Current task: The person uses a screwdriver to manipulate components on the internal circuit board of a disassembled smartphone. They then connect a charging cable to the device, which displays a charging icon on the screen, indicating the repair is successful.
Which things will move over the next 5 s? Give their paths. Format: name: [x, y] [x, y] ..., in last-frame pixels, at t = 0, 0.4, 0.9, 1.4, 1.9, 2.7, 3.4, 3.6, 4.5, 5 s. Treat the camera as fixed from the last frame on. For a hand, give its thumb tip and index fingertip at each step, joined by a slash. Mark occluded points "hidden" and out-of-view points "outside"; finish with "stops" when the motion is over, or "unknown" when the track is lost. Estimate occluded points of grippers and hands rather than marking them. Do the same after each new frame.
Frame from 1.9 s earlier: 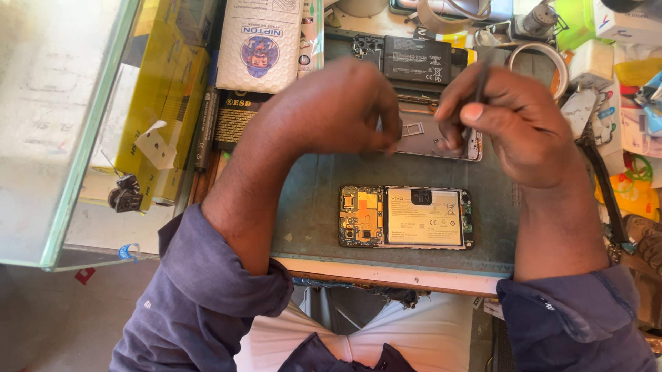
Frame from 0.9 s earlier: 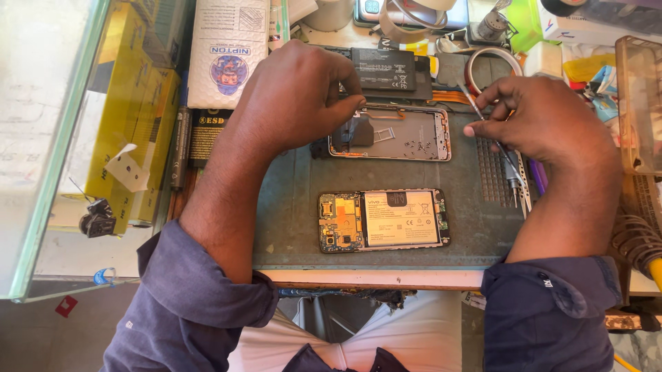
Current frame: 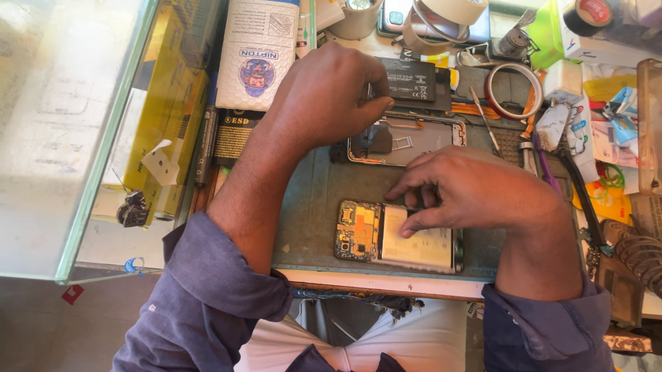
opened smartphone with exposed battery and board: [398, 236] [399, 238] [404, 238] [450, 82] [453, 53] [446, 59] [443, 62] [443, 63] [435, 68] [436, 69]
left hand: [384, 102]/[373, 95] [387, 105]/[377, 95] [386, 104]/[376, 94] [374, 6]/[400, 43] [432, 60]/[433, 49] [424, 60]/[433, 48] [422, 45]/[422, 61] [413, 45]/[414, 56] [411, 38]/[417, 52] [415, 42]/[411, 62]
right hand: [399, 237]/[392, 196] [398, 241]/[394, 202] [402, 241]/[397, 205] [475, 97]/[481, 56] [480, 66]/[481, 34] [469, 68]/[461, 45] [467, 67]/[458, 49] [468, 70]/[459, 48] [456, 79]/[454, 53] [458, 78]/[455, 52]

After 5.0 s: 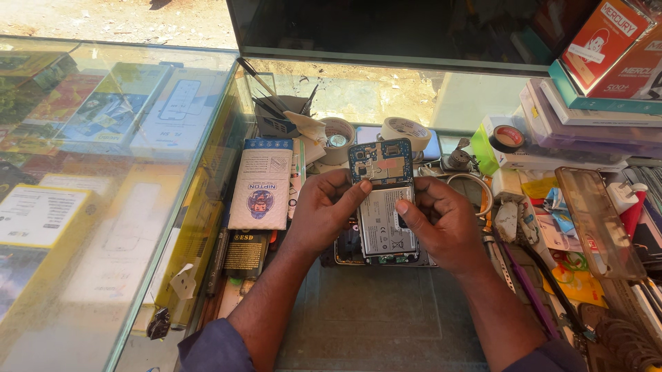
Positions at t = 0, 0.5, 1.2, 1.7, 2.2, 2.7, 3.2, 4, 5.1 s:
opened smartphone with exposed battery and board: [385, 200] [377, 207] [377, 208] [374, 209] [378, 203] [379, 203] [377, 203] [378, 202] [376, 211]
left hand: [368, 186]/[369, 196] [371, 185]/[379, 182] [370, 187]/[379, 182] [370, 186]/[377, 178] [379, 193]/[383, 178] [374, 189]/[380, 178] [372, 186]/[380, 176] [368, 186]/[377, 174] [373, 194]/[380, 186]

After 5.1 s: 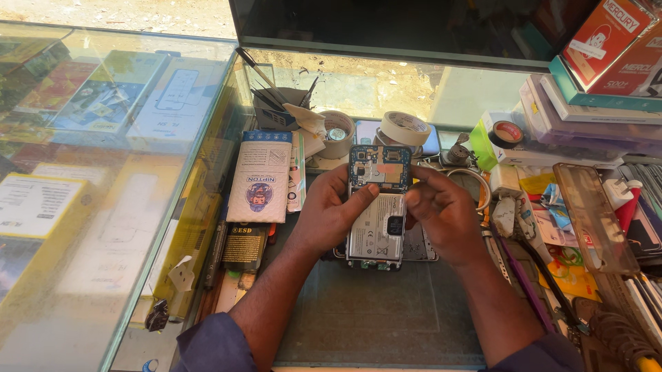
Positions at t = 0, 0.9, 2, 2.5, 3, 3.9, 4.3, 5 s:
opened smartphone with exposed battery and board: [378, 207] [383, 234] [389, 224] [389, 223] [401, 222] [395, 226] [395, 227] [402, 224]
left hand: [375, 189]/[381, 181] [393, 219]/[399, 210] [397, 212]/[397, 211] [396, 212]/[396, 211] [380, 205]/[394, 217] [377, 201]/[375, 222] [378, 198]/[377, 221] [371, 205]/[394, 208]
right hand: [410, 195]/[401, 171] [417, 189]/[410, 192] [431, 180]/[423, 184] [423, 185]/[415, 179] [443, 181]/[433, 169] [423, 185]/[417, 178] [421, 186]/[415, 178] [436, 179]/[427, 175]

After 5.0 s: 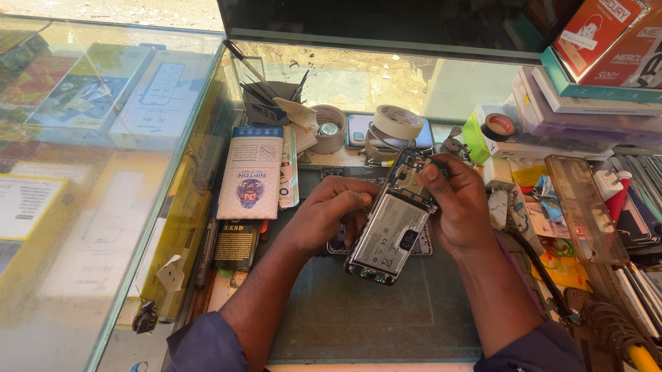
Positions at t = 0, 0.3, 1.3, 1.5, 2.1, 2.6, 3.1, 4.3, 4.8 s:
opened smartphone with exposed battery and board: [395, 217] [397, 215] [393, 217] [395, 219] [397, 221] [395, 220] [396, 219] [372, 197] [372, 195]
left hand: [364, 198]/[387, 200] [374, 203]/[390, 209] [369, 215]/[387, 213] [368, 218]/[384, 218] [370, 223]/[388, 218] [366, 223]/[381, 221] [365, 223]/[381, 221] [368, 187]/[374, 182] [367, 184]/[374, 178]
right hand: [429, 171]/[421, 167] [434, 170]/[428, 161] [425, 174]/[419, 165] [423, 176]/[416, 166] [419, 178]/[412, 171] [418, 179]/[411, 171] [419, 179]/[413, 170] [413, 187]/[394, 162] [386, 201]/[379, 179]

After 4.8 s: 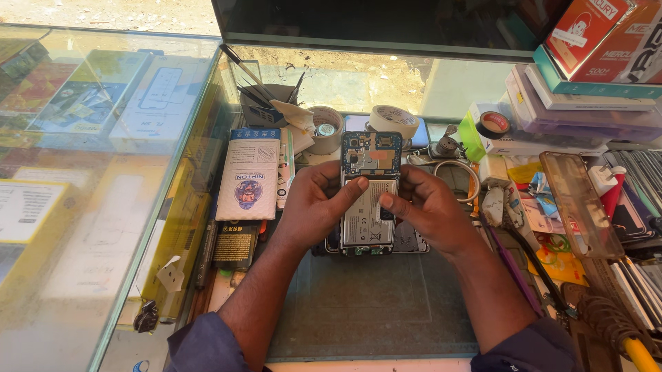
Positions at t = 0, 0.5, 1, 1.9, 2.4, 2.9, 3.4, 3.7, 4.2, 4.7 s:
opened smartphone with exposed battery and board: [369, 193] [369, 197] [357, 182] [346, 174] [346, 174] [358, 186] [358, 186] [358, 186] [365, 197] [367, 199]
left hand: [364, 182]/[372, 176] [368, 181]/[373, 176] [351, 167]/[357, 159] [349, 165]/[350, 157] [349, 166]/[351, 157] [361, 179]/[365, 173] [363, 180]/[365, 172] [363, 180]/[365, 172] [372, 189]/[374, 177] [374, 192]/[375, 182]
right hand: [384, 199]/[376, 177] [384, 199]/[376, 182] [370, 225]/[366, 228] [370, 228]/[367, 231] [371, 228]/[368, 232] [383, 201]/[384, 211] [376, 212]/[381, 209] [382, 203]/[378, 202] [401, 179]/[388, 183] [392, 185]/[388, 188]

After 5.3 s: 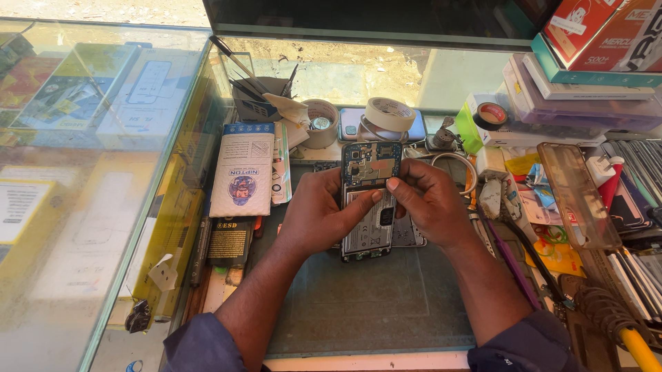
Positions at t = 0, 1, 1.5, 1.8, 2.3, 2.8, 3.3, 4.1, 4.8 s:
opened smartphone with exposed battery and board: [369, 200] [405, 192] [501, 197] [464, 208] [322, 251] [265, 342] outside outside outside
blue charging hub with bundled cables: hidden hidden outside outside outside outside outside [261, 325] outside
left hand: [375, 196]/[371, 188] [408, 195]/[397, 186] [510, 222]/[499, 196] [471, 229]/[462, 212] [330, 267]/[334, 239] [270, 341]/[276, 313] outside/[294, 369] outside outside
right hand: [391, 182]/[386, 187] [426, 197]/[416, 190] [510, 225]/[505, 211] [481, 234]/[475, 218] [356, 285]/[375, 272] [334, 241]/[349, 235] [288, 182]/[322, 159] [349, 254]/[346, 259] outside

